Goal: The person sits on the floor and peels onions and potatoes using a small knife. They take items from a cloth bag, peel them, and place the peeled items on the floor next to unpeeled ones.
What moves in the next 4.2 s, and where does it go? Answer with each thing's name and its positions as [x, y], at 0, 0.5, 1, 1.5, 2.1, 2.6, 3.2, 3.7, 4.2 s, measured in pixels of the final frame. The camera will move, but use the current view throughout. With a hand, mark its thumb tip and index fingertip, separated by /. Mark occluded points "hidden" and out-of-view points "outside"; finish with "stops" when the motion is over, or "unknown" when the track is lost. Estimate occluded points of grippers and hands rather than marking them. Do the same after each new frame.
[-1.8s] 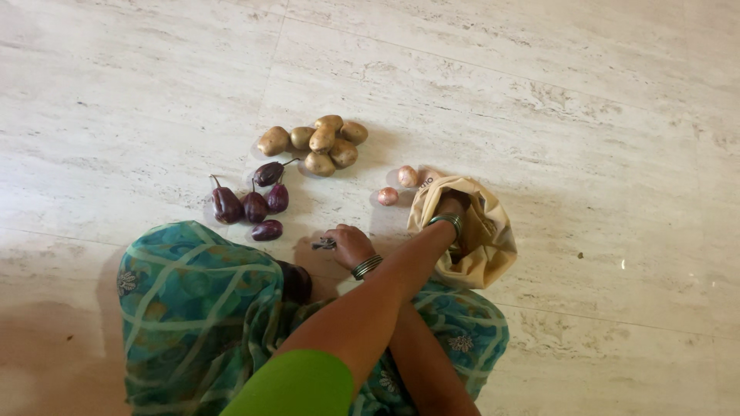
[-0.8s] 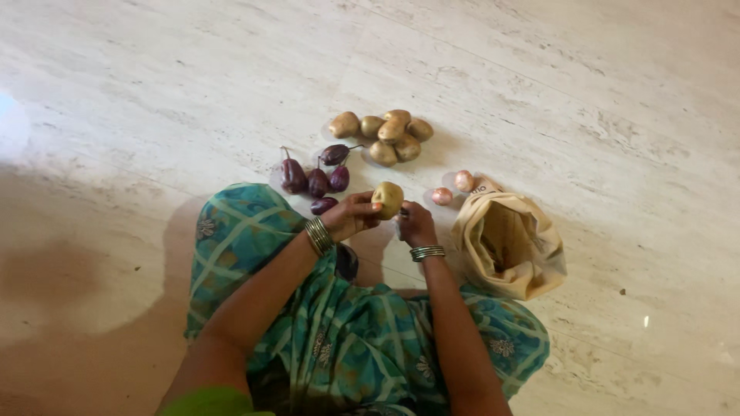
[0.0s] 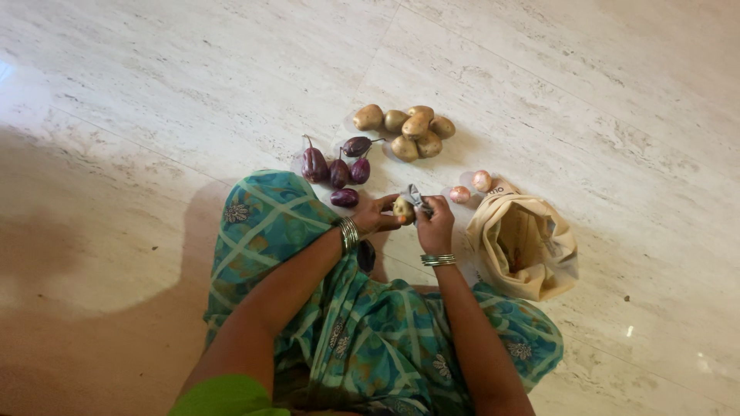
small grey cloth: [416, 199] [417, 198] [423, 199] [422, 200] [421, 203] [415, 196] [419, 200] [393, 208] [395, 206]
left hand: [402, 219]/[404, 197] [400, 220]/[404, 196] [398, 218]/[406, 192] [395, 204]/[404, 194] [387, 192]/[397, 189] [388, 197]/[399, 187] [390, 201]/[398, 196] [387, 193]/[396, 194] [389, 199]/[398, 205]
right hand: [419, 210]/[422, 199] [420, 206]/[423, 197] [421, 203]/[427, 195] [421, 203]/[427, 198] [416, 200]/[419, 196] [416, 206]/[421, 198] [415, 204]/[421, 197] [401, 217]/[398, 207] [406, 219]/[402, 208]

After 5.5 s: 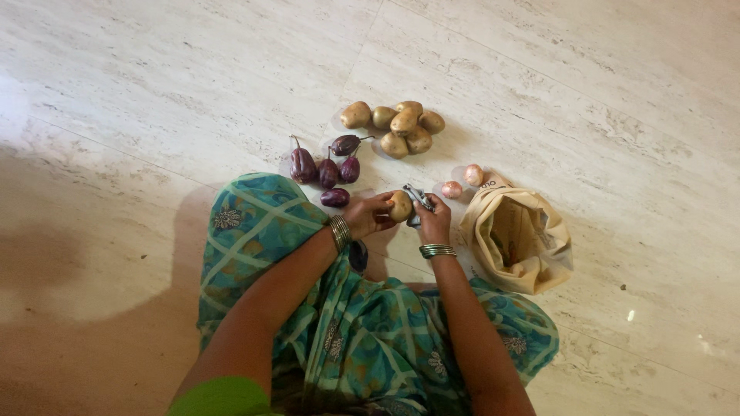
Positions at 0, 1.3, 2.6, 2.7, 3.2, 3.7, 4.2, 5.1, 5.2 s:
round yellowish potato: [399, 206] [393, 198] [396, 210] [401, 205] [402, 208] [386, 217] [382, 220] [381, 220] [388, 217]
small grey cloth: [417, 201] [390, 208] [408, 200] [419, 201] [422, 200] [398, 206] [389, 207] [385, 206] [398, 203]
left hand: [390, 202]/[399, 194] [384, 196]/[392, 197] [387, 196]/[397, 200] [393, 197]/[401, 198] [398, 207]/[395, 199] [387, 197]/[396, 200] [385, 187]/[396, 208] [378, 185]/[393, 208] [384, 189]/[395, 213]
right hand: [414, 201]/[415, 196] [398, 218]/[391, 209] [411, 209]/[415, 201] [416, 203]/[420, 198] [420, 201]/[421, 196] [402, 213]/[403, 205] [392, 215]/[396, 204] [398, 217]/[391, 207] [406, 212]/[404, 202]

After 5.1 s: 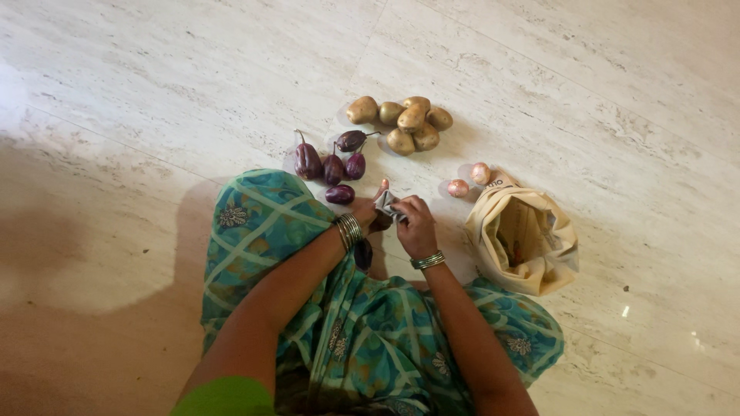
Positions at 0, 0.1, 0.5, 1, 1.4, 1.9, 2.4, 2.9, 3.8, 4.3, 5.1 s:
round yellowish potato: [383, 218] [390, 215] [378, 220] [384, 218] [392, 209] [396, 209] [399, 205] [396, 197] [450, 155] stops
small grey cloth: [388, 205] [402, 201] [385, 209] [391, 205] [409, 203] [414, 203] [420, 202] [395, 208] hidden hidden [388, 239]
left hand: [380, 182]/[395, 206] [386, 187]/[397, 211] [371, 182]/[387, 204] [379, 184]/[396, 198] [388, 189]/[398, 197] [392, 197]/[395, 197] [395, 197]/[393, 196] [386, 195]/[391, 192] [450, 149]/[449, 142] [529, 264]/[530, 258] [530, 278]/[531, 267]
right hand: [401, 216]/[395, 206] [409, 211]/[408, 201] [397, 220]/[390, 211] [399, 219]/[398, 208] [408, 207]/[415, 199] [411, 203]/[414, 200] [417, 203]/[421, 197] [404, 217]/[398, 207] [389, 246]/[391, 235] [394, 245]/[392, 237] [386, 249]/[393, 238]

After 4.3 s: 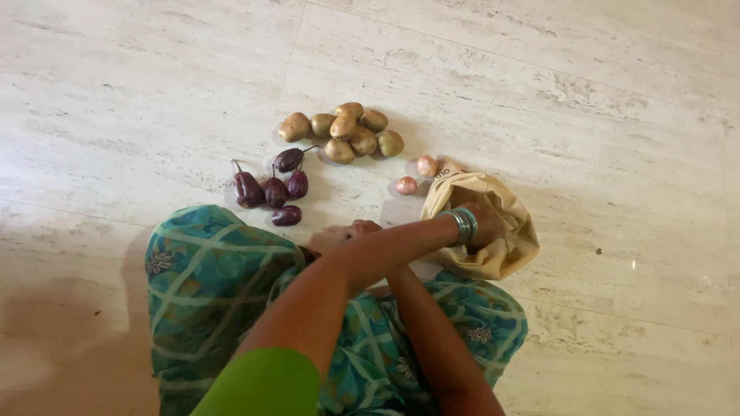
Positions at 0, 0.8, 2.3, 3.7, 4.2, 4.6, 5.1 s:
small grey cloth: hidden [339, 242] [333, 250] [324, 222] [331, 221] [343, 211] [334, 215]
beige cloth bag: [482, 224] [477, 225] [471, 223] [452, 228] stops
left hand: [483, 242]/[484, 235] [493, 254]/[495, 242] [473, 230]/[480, 216] [327, 204]/[343, 212] [330, 206]/[341, 200] stops
right hand: [349, 246]/[346, 239] [338, 252]/[345, 239] [340, 247]/[338, 246] [341, 230]/[329, 222] [345, 229]/[335, 220] [344, 221]/[346, 211] [346, 225]/[337, 215]

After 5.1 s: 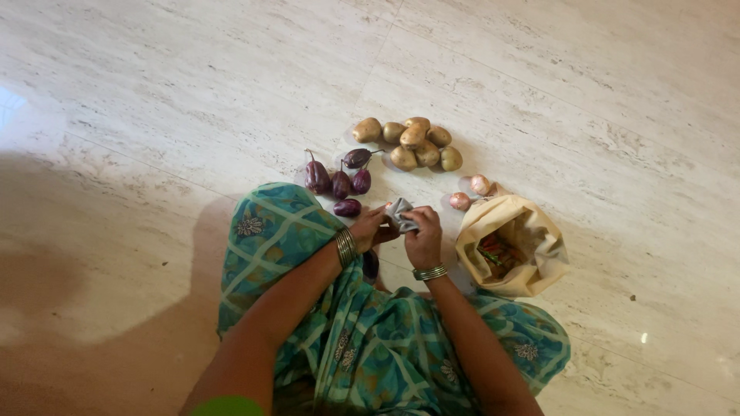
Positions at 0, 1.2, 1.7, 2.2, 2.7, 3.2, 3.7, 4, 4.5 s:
left hand: [388, 211]/[398, 208] [389, 210]/[401, 206] [388, 204]/[400, 216] [388, 204]/[398, 218] [386, 204]/[395, 214] [389, 206]/[398, 220] stops

